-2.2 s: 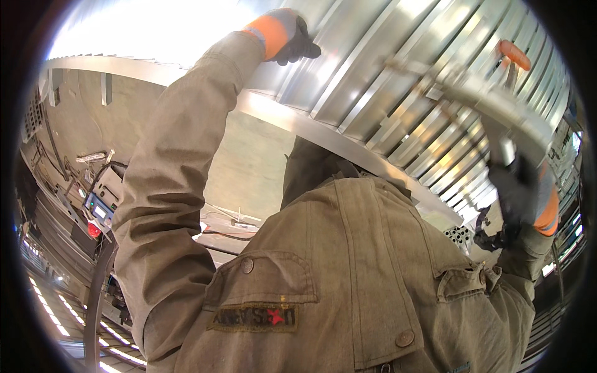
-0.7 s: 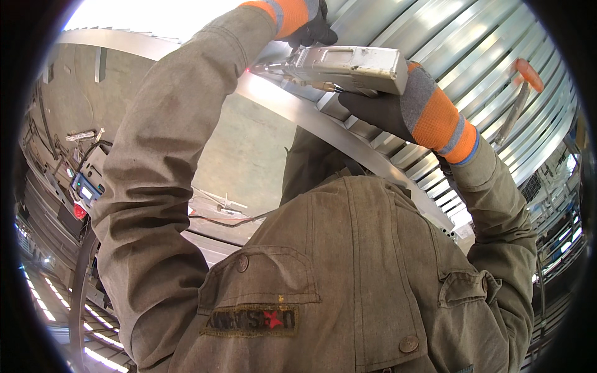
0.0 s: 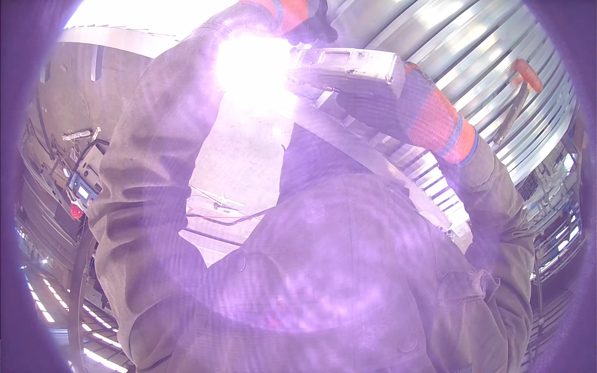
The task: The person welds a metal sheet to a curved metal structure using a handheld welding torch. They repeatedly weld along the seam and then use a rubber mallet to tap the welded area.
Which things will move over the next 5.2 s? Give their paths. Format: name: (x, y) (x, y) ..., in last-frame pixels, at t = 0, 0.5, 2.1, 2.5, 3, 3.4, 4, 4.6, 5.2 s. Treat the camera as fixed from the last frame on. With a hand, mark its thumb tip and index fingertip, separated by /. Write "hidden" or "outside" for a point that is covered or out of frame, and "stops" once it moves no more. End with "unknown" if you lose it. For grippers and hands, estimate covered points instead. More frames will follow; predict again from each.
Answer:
silver handheld laser welding torch: (345, 69) (347, 70) (356, 70) (366, 68) (395, 92) (387, 96) (385, 98) stops
left hand: (329, 38)/(305, 40) (331, 38)/(308, 39) (333, 38)/(311, 39) (334, 37)/(312, 38) (333, 36)/(308, 37) (333, 35)/(311, 36) (331, 34)/(312, 33) (331, 36)/(317, 31) (334, 30)/(331, 20)
right hand: (364, 95)/(363, 84) (350, 103)/(345, 81) (363, 105)/(362, 87) (366, 103)/(366, 83) (390, 120)/(383, 96) (387, 124)/(382, 103) stops

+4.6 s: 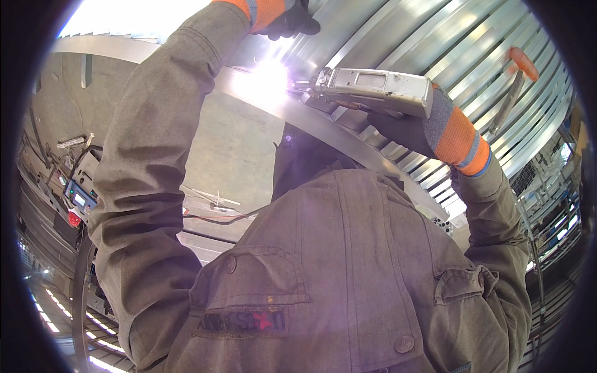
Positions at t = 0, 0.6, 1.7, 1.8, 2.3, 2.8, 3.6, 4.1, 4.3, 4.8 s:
left hand: (315, 28)/(301, 25) (318, 23)/(315, 12) (308, 24)/(288, 29) (299, 11)/(283, 18) (152, 80)/(168, 76) (169, 70)/(187, 59) (177, 69)/(200, 67) (185, 102)/(179, 70) (179, 102)/(179, 68) (172, 70)/(195, 66)
right hand: (379, 117)/(367, 97) (379, 120)/(371, 99) (382, 121)/(379, 108) (379, 120)/(377, 104) (380, 114)/(368, 87) (374, 118)/(364, 88) (374, 118)/(360, 87) (380, 115)/(364, 90) (381, 115)/(367, 86) (383, 118)/(371, 91)

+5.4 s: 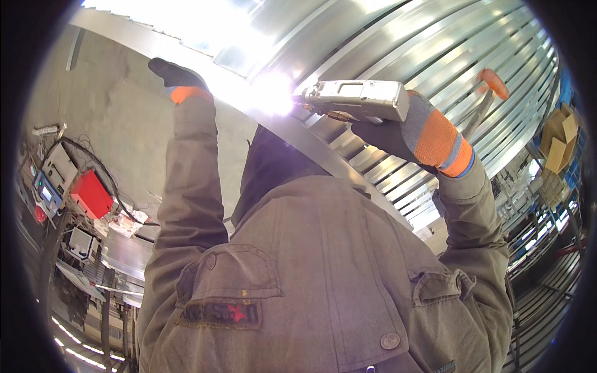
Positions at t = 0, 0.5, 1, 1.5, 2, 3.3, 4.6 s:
silver handheld laser welding torch: (356, 99) (397, 122) (401, 144) (388, 125) (378, 124) (370, 128) (376, 130)
left hand: (169, 57)/(180, 62) (163, 37)/(159, 38) (314, 74)/(296, 57) (323, 70)/(301, 61) (324, 66)/(299, 60) (330, 66)/(308, 59) (319, 64)/(298, 58)
right hand: (356, 127)/(342, 100) (385, 152)/(378, 121) (394, 171)/(388, 148) (383, 152)/(376, 129) (372, 150)/(365, 129) (367, 153)/(359, 133) (370, 153)/(362, 134)

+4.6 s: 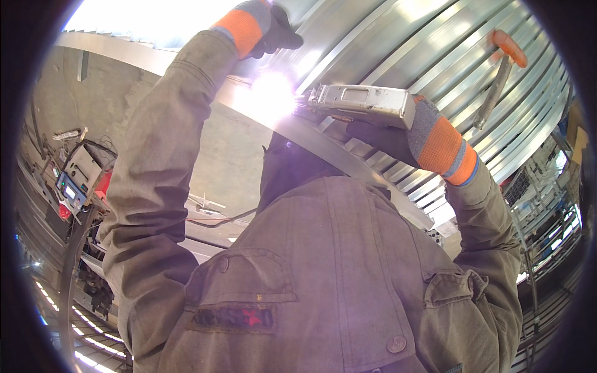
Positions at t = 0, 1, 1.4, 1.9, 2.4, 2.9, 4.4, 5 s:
silver handheld laser welding torch: (361, 104) (377, 89) (358, 89) (357, 91) (358, 91) (362, 93) (364, 95) (375, 96)
left hand: (299, 43)/(277, 41) (163, 35)/(166, 37) (180, 82)/(177, 82) (182, 83)/(193, 78) (184, 82)/(184, 76) (183, 81)/(182, 75) (182, 81)/(185, 73) (180, 78)/(178, 74)
right hand: (354, 131)/(348, 111) (362, 125)/(353, 94) (352, 124)/(340, 95) (351, 125)/(337, 95) (349, 122)/(337, 98) (356, 124)/(342, 96) (356, 128)/(354, 106) (368, 132)/(360, 102)

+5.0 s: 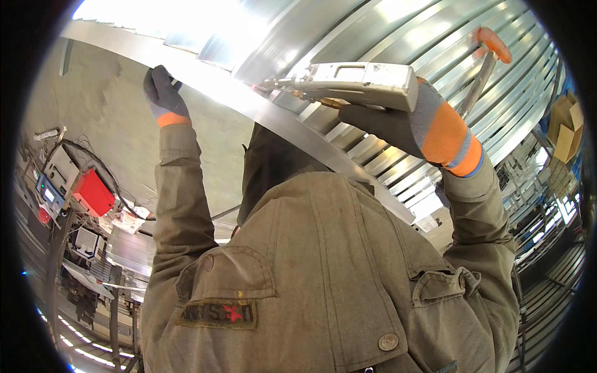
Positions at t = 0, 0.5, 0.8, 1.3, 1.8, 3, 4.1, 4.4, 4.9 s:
silver handheld laser welding torch: (359, 83) (374, 104) (356, 95) (347, 90) (347, 91) (344, 86) (391, 103) (408, 143) (393, 129)
left hand: (159, 68)/(157, 64) (253, 1)/outside (113, 27)/(110, 35) (165, 63)/(143, 62) (153, 65)/(144, 64) (158, 68)/(147, 68) (165, 39)/(154, 43) (255, 12)/(245, 9) (314, 57)/(287, 54)
right hand: (352, 119)/(344, 89) (370, 134)/(361, 108) (350, 125)/(341, 97) (341, 122)/(334, 97) (339, 119)/(329, 95) (339, 117)/(332, 92) (371, 138)/(359, 94) (394, 173)/(391, 143) (384, 158)/(378, 133)

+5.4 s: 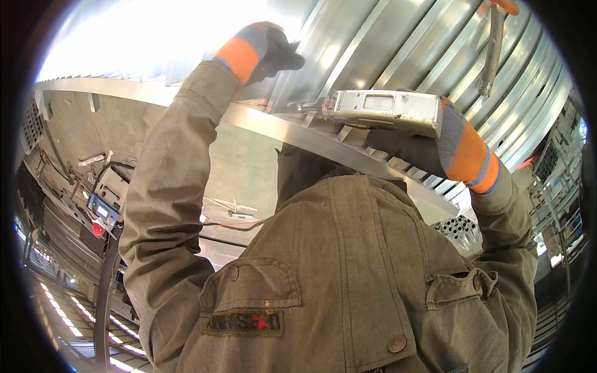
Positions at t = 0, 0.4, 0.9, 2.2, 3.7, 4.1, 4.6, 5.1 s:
silver handheld laser welding torch: (384, 110) (367, 106) (363, 110) (365, 112) (385, 120) (425, 153) (377, 113) (363, 104)
left hand: (301, 68)/(281, 61) (299, 68)/(280, 65) (301, 67)/(281, 64) (302, 67)/(283, 63) (304, 56)/(286, 63) (216, 24)/(217, 25) (215, 89)/(212, 95) (232, 104)/(220, 105)
right hand: (381, 143)/(369, 117) (365, 136)/(357, 116) (365, 140)/(358, 122) (368, 142)/(360, 121) (378, 152)/(381, 128) (413, 183)/(407, 148) (371, 149)/(361, 115) (358, 138)/(347, 110)

